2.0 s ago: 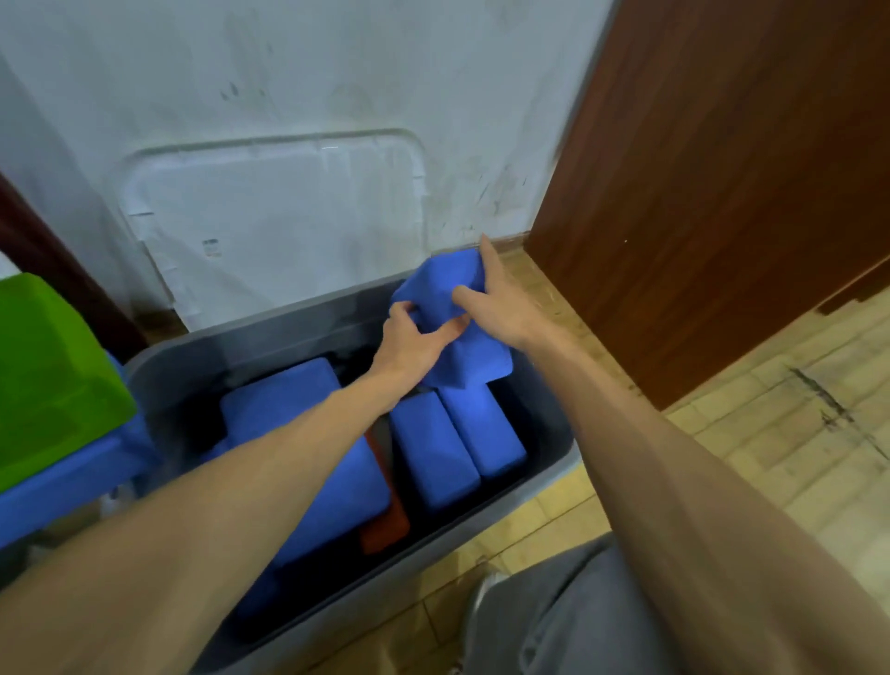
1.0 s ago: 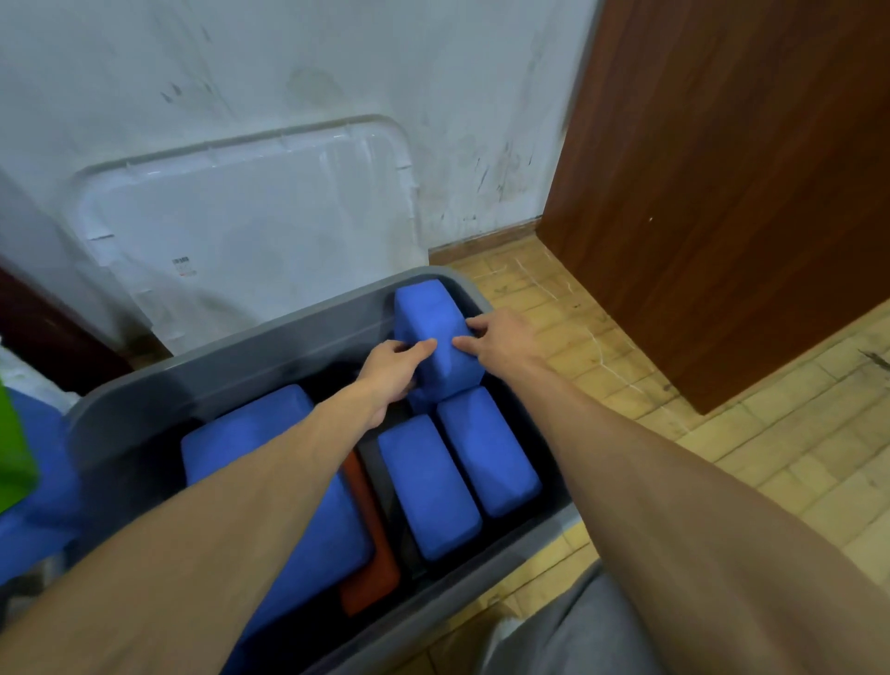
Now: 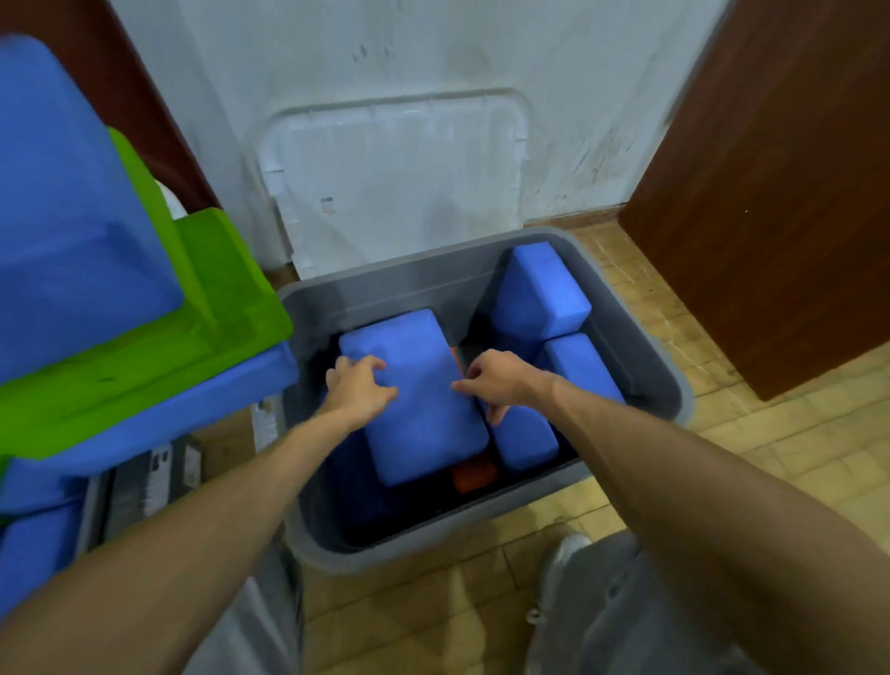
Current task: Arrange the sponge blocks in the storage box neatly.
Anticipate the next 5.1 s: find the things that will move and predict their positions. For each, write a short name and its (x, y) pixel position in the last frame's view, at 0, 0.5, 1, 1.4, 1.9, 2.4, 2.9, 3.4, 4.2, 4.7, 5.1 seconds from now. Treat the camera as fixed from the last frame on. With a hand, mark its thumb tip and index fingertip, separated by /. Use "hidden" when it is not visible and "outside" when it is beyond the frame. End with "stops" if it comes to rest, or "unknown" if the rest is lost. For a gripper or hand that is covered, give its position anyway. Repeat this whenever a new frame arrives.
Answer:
blue sponge block: (413, 394) (412, 375) (480, 257) (521, 268) (511, 292) (509, 302) (499, 304) stops
blue sponge block: (356, 480) (356, 480) (356, 480) (356, 480) (356, 480) (356, 480) (356, 480) (382, 432) (407, 438) stops
orange sponge block: (473, 470) (473, 470) (473, 470) (473, 470) (473, 470) (473, 470) (473, 470) (449, 412) (476, 407) (486, 426) (488, 423)
left hand: (392, 393)/(381, 367) (418, 378)/(369, 348) (457, 276)/(449, 304) (514, 238)/(505, 250) (508, 287)/(489, 291) (512, 315)/(481, 315) (403, 381)/(413, 371) (382, 424)/(388, 389) (447, 396)/(444, 370) (486, 391)/(466, 387) (484, 377)/(469, 383)
right hand: (455, 386)/(475, 401) (441, 383)/(457, 331) (504, 214)/(518, 203) (536, 230)/(554, 225) (536, 284)/(543, 274) (549, 328)/(540, 316) (483, 360)/(490, 357) (435, 440)/(459, 384) (430, 350)/(462, 351) (502, 357)/(478, 367) (497, 375)/(497, 378)

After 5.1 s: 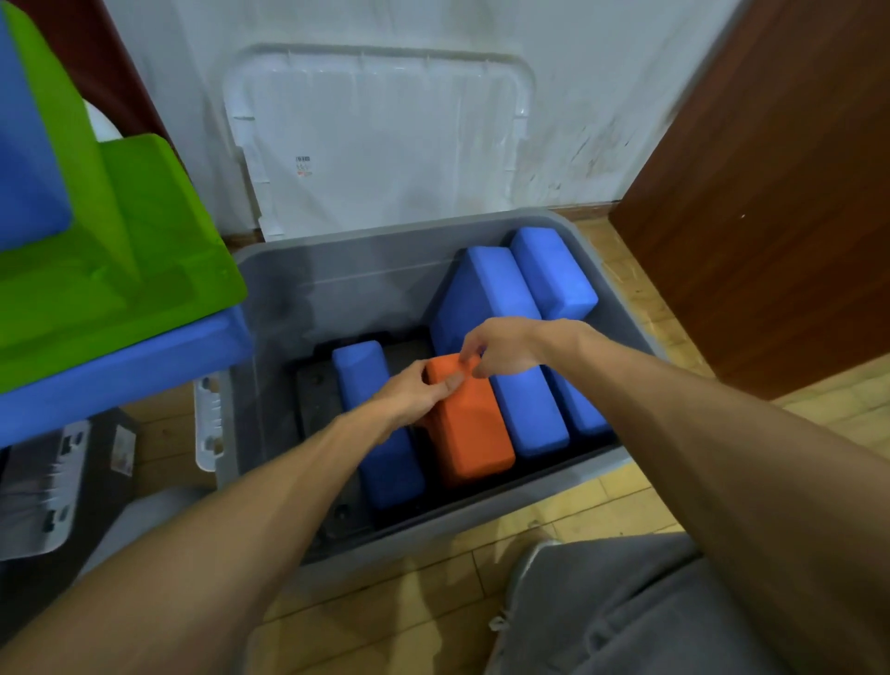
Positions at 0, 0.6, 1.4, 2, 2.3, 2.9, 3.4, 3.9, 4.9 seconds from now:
blue sponge block: (377, 429) (375, 426) (369, 331) (474, 230) (474, 271) (443, 290) (426, 316) stops
blue sponge block: (25, 153) (25, 153) (25, 153) (25, 153) (25, 153) (25, 153) (25, 153) (25, 153) outside
left hand: (469, 366)/(450, 372) (411, 412)/(379, 368) (374, 258)/(324, 242) (459, 163)/(436, 191) (484, 242)/(431, 231) (438, 254)/(421, 276) (416, 316)/(421, 316) (360, 180)/(386, 178) outside
right hand: (484, 365)/(482, 368) (477, 376)/(486, 377) (383, 392)/(384, 299) (499, 176)/(503, 217) (486, 226)/(496, 222) (467, 276)/(459, 285) (478, 291)/(470, 296) (371, 198)/(358, 198) outside

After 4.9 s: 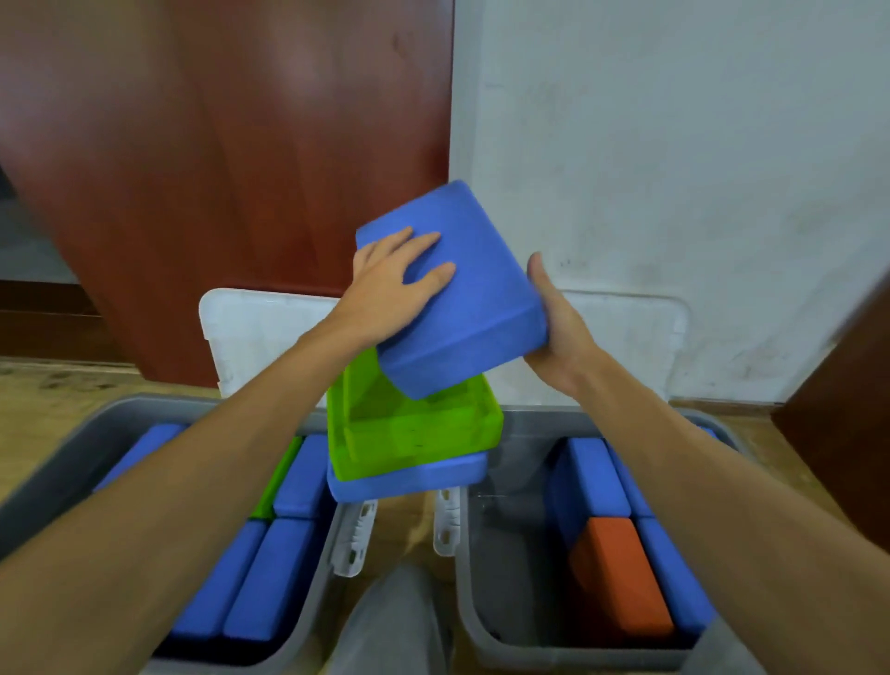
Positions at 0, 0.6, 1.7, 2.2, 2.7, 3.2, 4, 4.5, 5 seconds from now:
blue sponge block: (452, 288) (656, 374) (585, 573) (580, 577) stops
green sponge block: (406, 404) (406, 404) (406, 404) (406, 404) (406, 404) (410, 374) (604, 302) (617, 409) (585, 440)
left hand: (447, 267)/(437, 233) (639, 337)/(622, 344) (582, 542)/(558, 511) (575, 557)/(554, 522) (605, 380)/(622, 368) (418, 368)/(419, 344) (631, 311)/(564, 266) (608, 395)/(587, 386) (569, 438)/(553, 426)
right hand: (525, 255)/(482, 275) (707, 340)/(663, 351) (587, 540)/(585, 505) (584, 549)/(579, 513) (576, 401)/(570, 409) (466, 376)/(461, 411) (626, 313)/(614, 282) (640, 376)/(628, 392) (601, 423)/(587, 423)

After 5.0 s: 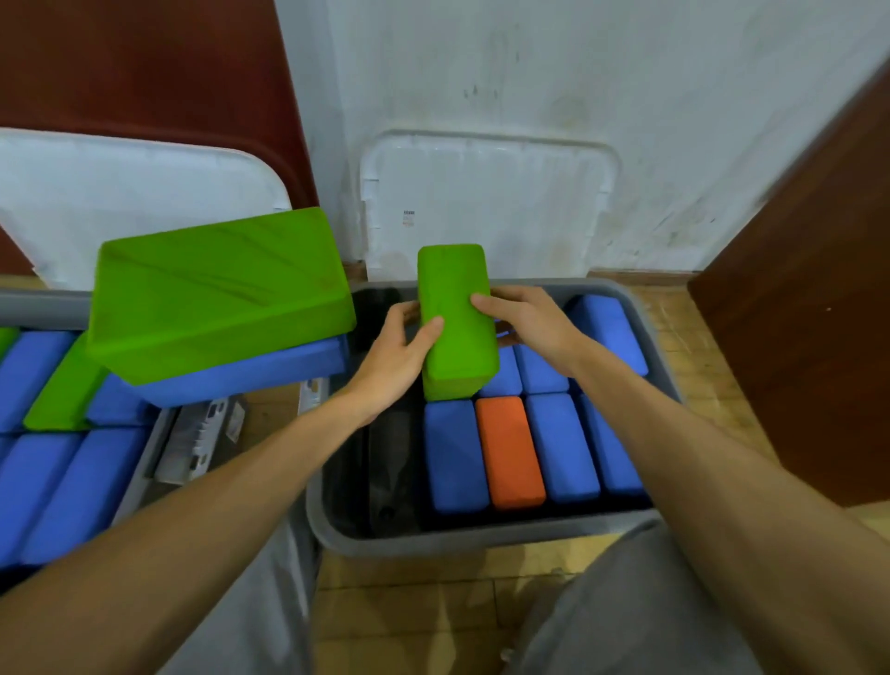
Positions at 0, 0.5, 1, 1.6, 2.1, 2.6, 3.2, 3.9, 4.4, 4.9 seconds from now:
green sponge block: (456, 319) (447, 329) (447, 348) (434, 371) stops
green sponge block: (220, 295) (220, 295) (220, 295) (222, 290) (140, 214) (384, 149) (383, 340) (374, 413) (364, 437) (364, 437)
blue sponge block: (243, 373) (243, 373) (243, 373) (243, 373) (243, 373) (243, 373) (243, 373) (243, 373) (243, 373) (223, 332)
left hand: (437, 317)/(425, 304) (435, 311)/(434, 319) (444, 348)/(431, 340) (227, 299)/(240, 274) (155, 217)/(165, 158) (382, 119)/(354, 84) (374, 272)/(354, 219) (369, 350)/(360, 300) (350, 429)/(358, 396) (233, 378)/(230, 323)
right hand: (473, 297)/(462, 298) (463, 310)/(465, 336) (478, 347)/(482, 342) (331, 275)/(335, 287) (215, 258)/(233, 232) (432, 119)/(445, 135) (398, 249)/(397, 255) (384, 337)/(388, 334) (409, 413)/(411, 398) (311, 323)/(333, 337)

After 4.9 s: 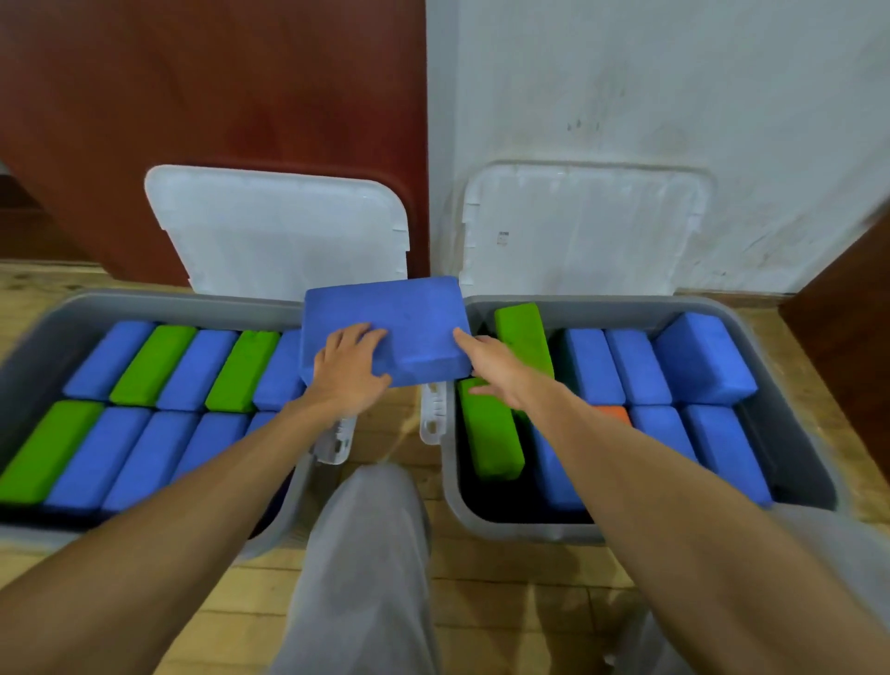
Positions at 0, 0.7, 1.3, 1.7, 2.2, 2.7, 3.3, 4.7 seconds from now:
green sponge block: (523, 338) (523, 338) (523, 338) (523, 338) (523, 338) (523, 338) (523, 338) (550, 354)
green sponge block: (491, 429) (491, 429) (510, 418) (515, 428) (519, 464) stops
blue sponge block: (387, 331) (528, 287) (578, 281) (568, 285) (556, 281) (536, 286) (523, 331) (503, 356)
left hand: (385, 371)/(381, 325) (488, 369)/(493, 342) (527, 420)/(493, 377) (531, 428)/(505, 388) (514, 444)/(504, 419) (504, 274)/(513, 290) (510, 312)/(499, 329) (508, 368)/(504, 343)
right hand: (452, 328)/(460, 341) (566, 288)/(575, 307) (584, 284)/(636, 269) (563, 288)/(616, 267) (537, 288)/(594, 263) (502, 294)/(570, 244) (541, 322)/(537, 308) (573, 388)/(544, 362)

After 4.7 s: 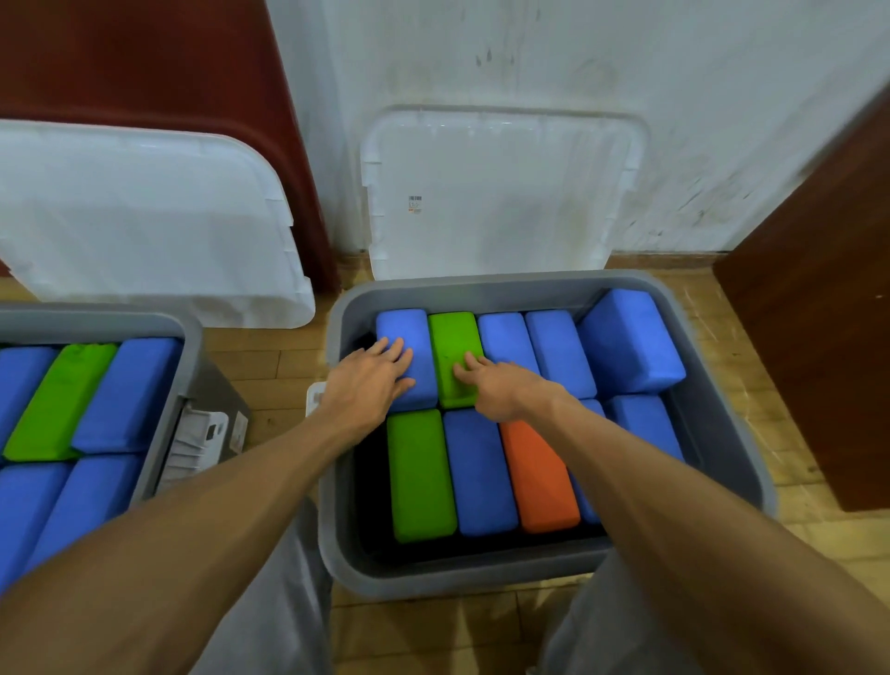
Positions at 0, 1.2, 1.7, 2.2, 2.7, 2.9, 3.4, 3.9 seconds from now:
blue sponge block: (633, 342) (622, 334) (608, 340) stops
left hand: (411, 373)/(408, 340) (585, 427)/(576, 360) (575, 426)/(570, 360) (436, 430)/(413, 357) (431, 471)/(412, 372) (432, 470)/(413, 371) (448, 430)/(448, 385) (506, 423)/(485, 380)
right hand: (488, 392)/(457, 359) (632, 388)/(621, 340) (615, 396)/(608, 348) (510, 419)/(508, 364) (463, 469)/(449, 382) (464, 466)/(450, 381) (553, 421)/(541, 401) (579, 402)/(581, 386)

